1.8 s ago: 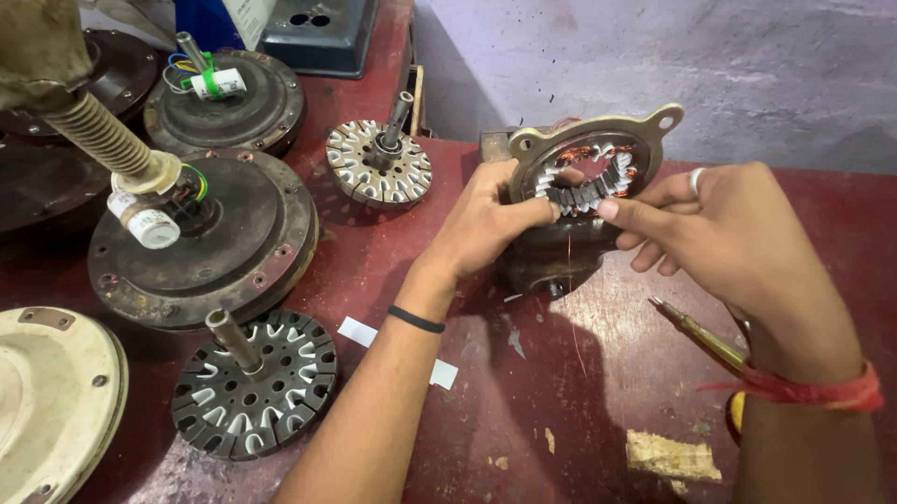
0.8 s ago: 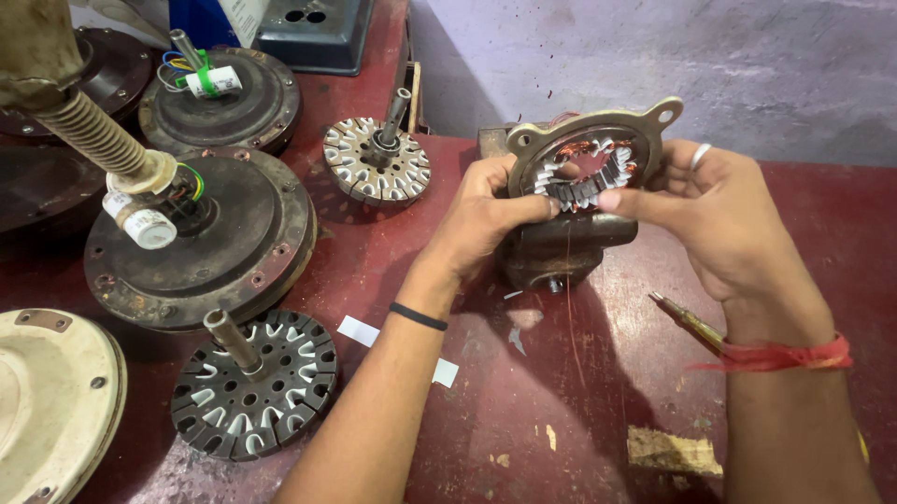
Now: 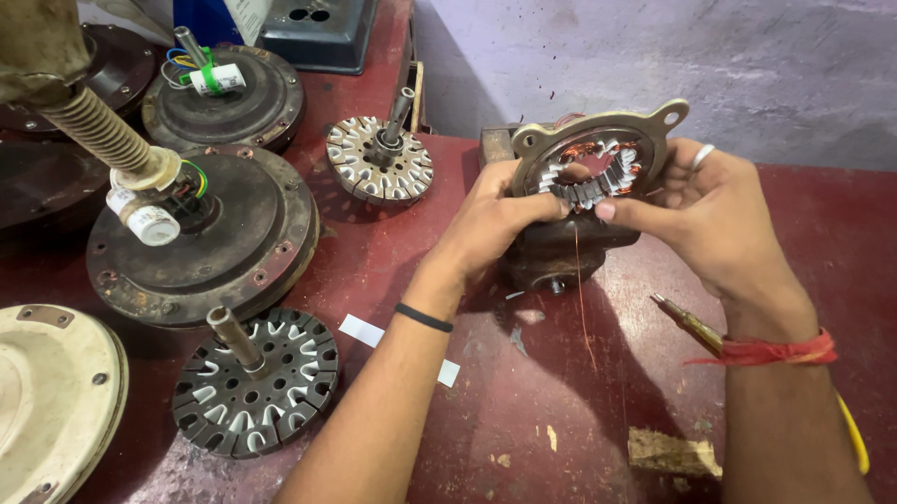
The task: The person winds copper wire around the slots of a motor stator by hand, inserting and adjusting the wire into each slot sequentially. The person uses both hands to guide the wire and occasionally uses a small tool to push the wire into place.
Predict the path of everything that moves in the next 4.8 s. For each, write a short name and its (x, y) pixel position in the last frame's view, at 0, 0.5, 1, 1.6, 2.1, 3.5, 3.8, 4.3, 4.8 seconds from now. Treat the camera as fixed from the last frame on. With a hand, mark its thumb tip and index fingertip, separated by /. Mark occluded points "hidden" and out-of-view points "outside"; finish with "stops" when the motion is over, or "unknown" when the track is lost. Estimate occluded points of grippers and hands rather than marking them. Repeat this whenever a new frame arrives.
thin copper wire: (577, 266) (585, 271) (586, 274) (568, 275) (579, 278) (587, 254) (586, 248) (586, 256) (585, 270)
left hand: (557, 210)/(580, 179) (582, 212)/(588, 181) (595, 219)/(591, 170) (583, 239)/(584, 182) (582, 226)/(580, 182) (586, 223)/(583, 179) (585, 217)/(580, 183) stops
right hand: (609, 209)/(621, 162) (608, 211)/(629, 155) (600, 208)/(633, 128) (607, 210)/(635, 144) (607, 209)/(642, 153) (640, 280)/(636, 291) (630, 213)/(658, 157) (606, 211)/(630, 142) (614, 204)/(646, 142)

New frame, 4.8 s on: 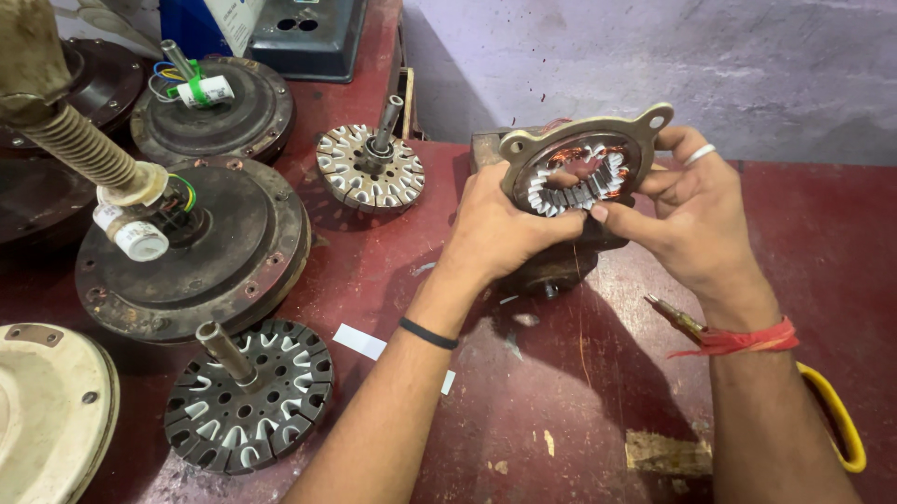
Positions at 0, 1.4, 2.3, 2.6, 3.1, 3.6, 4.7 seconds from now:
thin copper wire: (577, 273) (569, 266) (575, 269) (576, 254) (629, 246) (619, 216) (610, 207)
left hand: (580, 221)/(571, 183) (580, 220)/(568, 159) (580, 219)/(569, 169) (579, 219)/(567, 190) (577, 220)/(569, 139) (574, 225)/(572, 172) (576, 218)/(563, 137)
right hand: (605, 207)/(635, 144) (593, 218)/(632, 144) (593, 296)/(589, 277) (602, 318)/(580, 302) (794, 315)/(761, 285) (703, 196)/(699, 175) (635, 212)/(633, 189)

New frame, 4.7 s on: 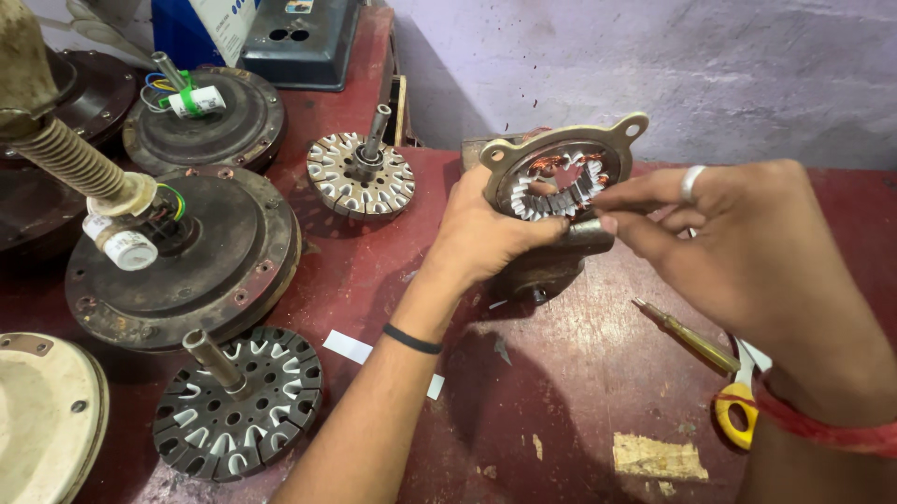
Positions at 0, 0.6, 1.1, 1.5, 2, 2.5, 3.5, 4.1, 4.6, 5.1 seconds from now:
thin copper wire: (594, 213) (586, 215) (558, 277) (539, 266) (556, 265) (566, 258) (561, 266) (553, 257) stops
left hand: (562, 223)/(548, 145) (565, 224)/(553, 181) (578, 223)/(553, 177) (564, 219)/(550, 170) (574, 220)/(551, 145) (567, 218)/(549, 158) (535, 236)/(539, 185) (531, 219)/(524, 202) (533, 222)/(547, 188) (559, 236)/(553, 170)
right hand: (616, 218)/(614, 195) (614, 214)/(606, 192) (592, 212)/(596, 192) (562, 198)/(570, 172) (586, 265)/(596, 270) (566, 234)/(576, 232) (559, 245)/(558, 187) (573, 228)/(605, 236) (588, 220)/(600, 226) (585, 218)/(622, 150)

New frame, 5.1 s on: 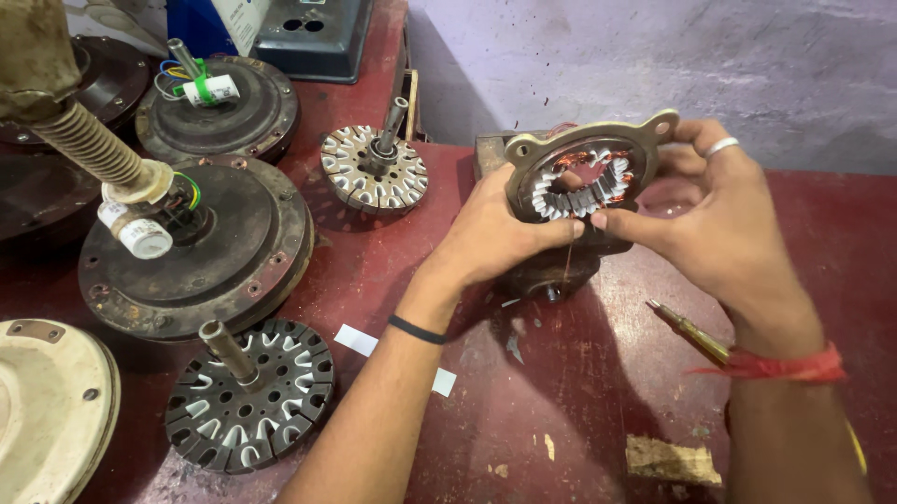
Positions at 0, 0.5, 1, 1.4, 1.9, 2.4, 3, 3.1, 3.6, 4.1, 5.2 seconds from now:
thin copper wire: (569, 259) (578, 266) (572, 268) (563, 266) (560, 274) (566, 272) (558, 283) (555, 284) (546, 288) (557, 282) (691, 260)
left hand: (576, 235)/(572, 168) (585, 227)/(572, 175) (581, 232)/(565, 180) (578, 224)/(566, 193) (576, 229)/(567, 201) (575, 228)/(567, 196) (571, 231)/(563, 182) (572, 233)/(559, 182) (568, 228)/(564, 186) (577, 229)/(566, 191) (574, 229)/(566, 194)
right hand: (603, 217)/(643, 149) (596, 217)/(632, 138) (595, 218)/(637, 152) (602, 221)/(635, 151) (602, 214)/(638, 150) (598, 221)/(630, 162) (591, 217)/(624, 186) (589, 218)/(624, 183) (585, 221)/(611, 184) (600, 317)/(638, 287) outside

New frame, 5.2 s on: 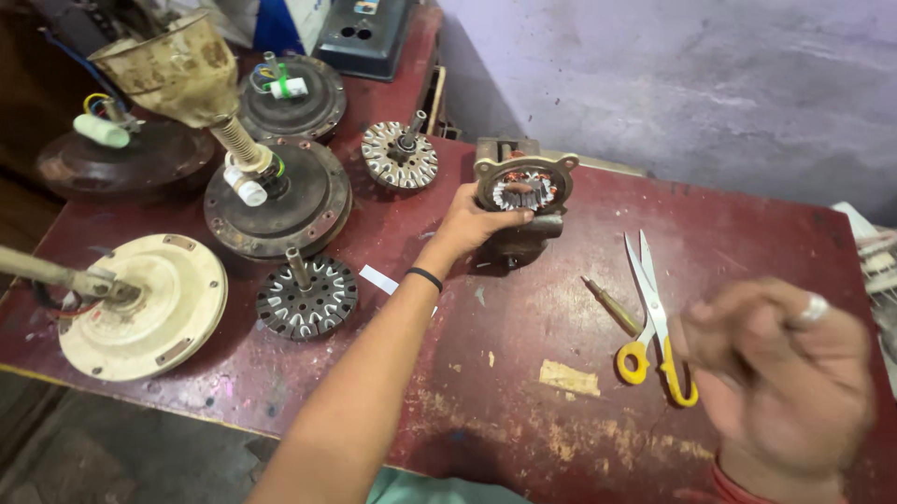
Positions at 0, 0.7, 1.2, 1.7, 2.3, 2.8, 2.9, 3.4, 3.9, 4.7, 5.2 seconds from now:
thin copper wire: (575, 245) (533, 233) (537, 234) (550, 216) (526, 217) (526, 232) (521, 237) (532, 225) (522, 209) (518, 211) (525, 204)
left hand: (529, 218)/(529, 193) (528, 218)/(529, 195) (528, 220)/(531, 194) (528, 223)/(532, 193) (513, 209)/(524, 193) (503, 212)/(526, 197) (497, 209)/(516, 204) (498, 161)/(507, 179) (521, 177)/(515, 182) (525, 188)/(546, 184) (524, 194)/(548, 188)
right hand: (746, 327)/(705, 335) (550, 259)/(552, 233) (540, 242)/(544, 231) (553, 213)/(558, 202) (534, 233)/(530, 199) (550, 240)/(534, 247) (524, 241)/(523, 243) (531, 228)/(534, 224) (517, 211)/(528, 193) (510, 213)/(523, 194) (519, 210)/(536, 202)

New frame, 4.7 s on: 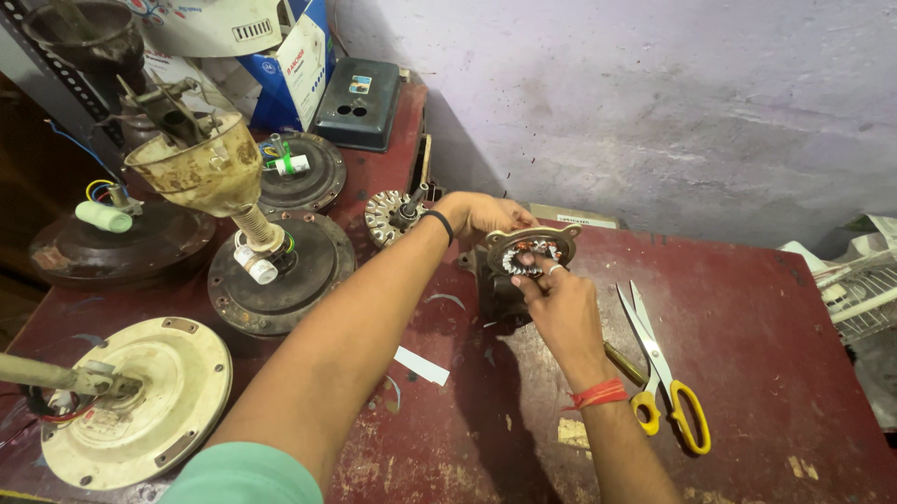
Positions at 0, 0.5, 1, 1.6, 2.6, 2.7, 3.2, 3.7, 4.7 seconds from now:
thin copper wire: (524, 273) (530, 267) (541, 267) stops
left hand: (522, 248)/(539, 243) (521, 253)/(542, 246) (534, 254)/(542, 249) (525, 251)/(530, 251) (529, 243)/(532, 248) (529, 242)/(531, 248) (530, 248)/(536, 249) (532, 248)/(536, 249) (524, 226)/(528, 240)
right hand: (517, 276)/(527, 257) (526, 274)/(540, 264) (543, 270)/(552, 272) (544, 272)/(548, 275) (535, 278)/(538, 282) (538, 274)/(539, 278) (539, 269)/(540, 276) (542, 271)/(540, 279) (542, 275)/(559, 274)

